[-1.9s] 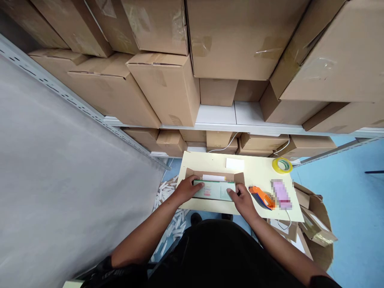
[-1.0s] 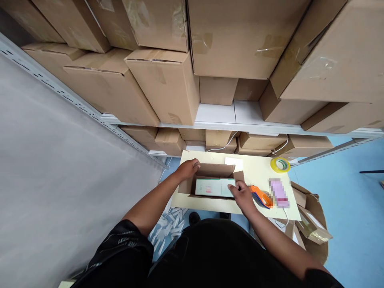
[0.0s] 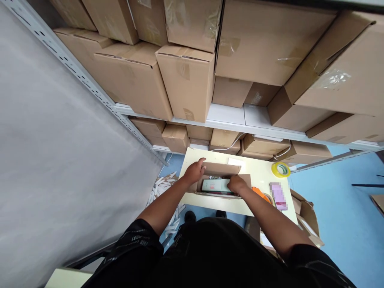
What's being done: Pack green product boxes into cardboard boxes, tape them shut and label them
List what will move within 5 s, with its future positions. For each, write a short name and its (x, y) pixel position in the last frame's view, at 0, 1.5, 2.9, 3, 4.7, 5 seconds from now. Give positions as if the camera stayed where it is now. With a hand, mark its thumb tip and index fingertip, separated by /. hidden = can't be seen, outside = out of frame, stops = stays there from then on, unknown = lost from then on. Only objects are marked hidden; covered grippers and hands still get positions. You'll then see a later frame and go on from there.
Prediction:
pale green product box: hidden (212, 184) (222, 191) (221, 194) hidden outside
small cardboard shipping box: (218, 181) (216, 181) (224, 192) (221, 194) hidden outside
left hand: (204, 167)/(205, 160) (205, 167)/(206, 161) (205, 200)/(205, 201) (204, 205)/(204, 206) unknown

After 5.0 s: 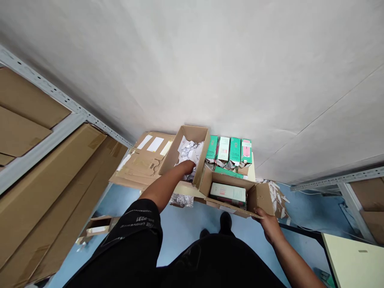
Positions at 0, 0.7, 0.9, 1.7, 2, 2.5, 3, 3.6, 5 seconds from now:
pale green product box: (228, 194) (228, 208) (237, 219) outside outside outside outside hidden hidden
small cardboard shipping box: (232, 195) (228, 212) (230, 219) outside outside outside outside outside outside
crumpled white packing paper: (188, 168) (219, 199) (224, 217) outside outside outside outside outside hidden
left hand: (198, 167)/(196, 165) (212, 206)/(217, 200) (218, 227)/(229, 209) (366, 268)/(364, 260) outside outside outside outside outside
right hand: (255, 207)/(255, 204) (250, 225)/(251, 224) (255, 237)/(257, 233) outside unknown

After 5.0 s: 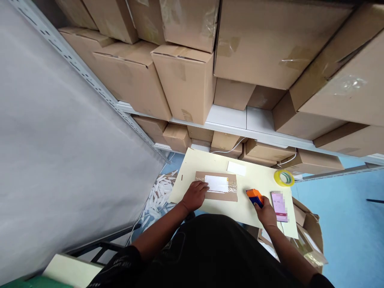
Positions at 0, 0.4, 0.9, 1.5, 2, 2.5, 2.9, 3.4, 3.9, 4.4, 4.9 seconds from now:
small cardboard shipping box: (217, 186) (213, 187) (209, 189) (209, 189) (209, 189) (214, 188) (216, 185) stops
orange and blue tape dispenser: (256, 198) (227, 188) (215, 187) (215, 183) (210, 182) (210, 182) (223, 181) (262, 190) (251, 191) (251, 195) (255, 198)
left hand: (204, 193)/(211, 189) (205, 189)/(210, 187) (204, 176)/(207, 182) (187, 178)/(188, 180) (190, 182)/(192, 184) (205, 195)/(202, 175) (205, 192)/(202, 173) (205, 191)/(202, 172) (205, 190)/(202, 171) (201, 184)/(198, 170) (201, 192)/(198, 179)
right hand: (256, 202)/(260, 197) (229, 193)/(230, 184) (219, 192)/(217, 183) (220, 187)/(217, 181) (211, 187)/(212, 180) (209, 188)/(213, 179) (222, 186)/(225, 180) (262, 194)/(262, 189) (242, 189)/(247, 189) (249, 198)/(252, 195) (233, 200)/(233, 190)

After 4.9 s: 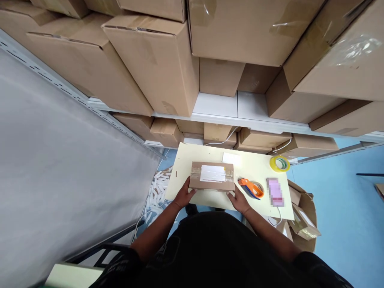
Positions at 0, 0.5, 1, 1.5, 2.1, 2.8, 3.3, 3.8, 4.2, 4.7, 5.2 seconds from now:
small cardboard shipping box: (212, 177) (211, 179) (210, 179) (210, 179) (210, 179) (210, 179) (210, 179) (202, 179) (205, 181) (208, 181) (211, 175)
orange and blue tape dispenser: (251, 188) (251, 188) (250, 185) (239, 199) (268, 208) (246, 211) (239, 211) (231, 211) (234, 179) (233, 177) (233, 216)
left hand: (196, 189)/(192, 175) (195, 176)/(196, 177) (192, 183)/(194, 181) (235, 181)/(234, 183) (262, 187)/(259, 189) (239, 177)/(238, 176) (232, 176)/(233, 170) (190, 179)/(206, 169) (201, 205)/(205, 179) (207, 205)/(209, 181) (218, 199)/(214, 175)
right hand: (230, 193)/(230, 183) (231, 176)/(230, 182) (249, 192)/(251, 191) (239, 208)/(240, 206) (267, 210)/(264, 218) (248, 206)/(241, 212) unknown

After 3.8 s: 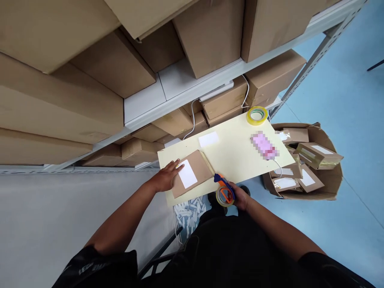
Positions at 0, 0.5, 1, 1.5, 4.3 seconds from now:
small cardboard shipping box: (191, 174) (194, 174) (198, 172) (197, 165) (198, 158)
orange and blue tape dispenser: (224, 190) (213, 160) (213, 157) (228, 193) hidden
left hand: (171, 183)/(183, 165) (192, 199)/(183, 175) (199, 196)/(190, 174) (206, 186)/(191, 167) (212, 170)/(200, 158)
right hand: (227, 182)/(223, 188) (214, 152)/(211, 159) (214, 150)/(212, 157) (231, 186)/(226, 193) unknown

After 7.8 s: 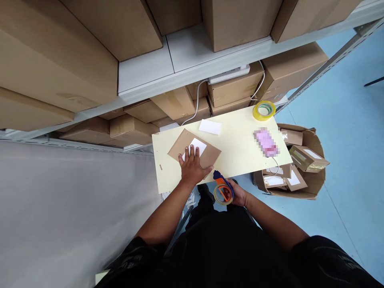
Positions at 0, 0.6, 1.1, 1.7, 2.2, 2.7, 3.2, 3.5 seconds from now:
small cardboard shipping box: hidden (190, 163) (187, 155) (185, 155) (185, 156) (187, 157) (186, 160) (188, 161)
orange and blue tape dispenser: (223, 188) (225, 181) (228, 175) (208, 179) (241, 158) (248, 155) stops
right hand: (225, 179)/(228, 191) (225, 171)/(226, 180) (228, 166)/(229, 175) (205, 177)/(213, 179) (239, 166)/(243, 165) (217, 156)/(220, 150) (203, 160)/(207, 150) (207, 171)/(211, 161)

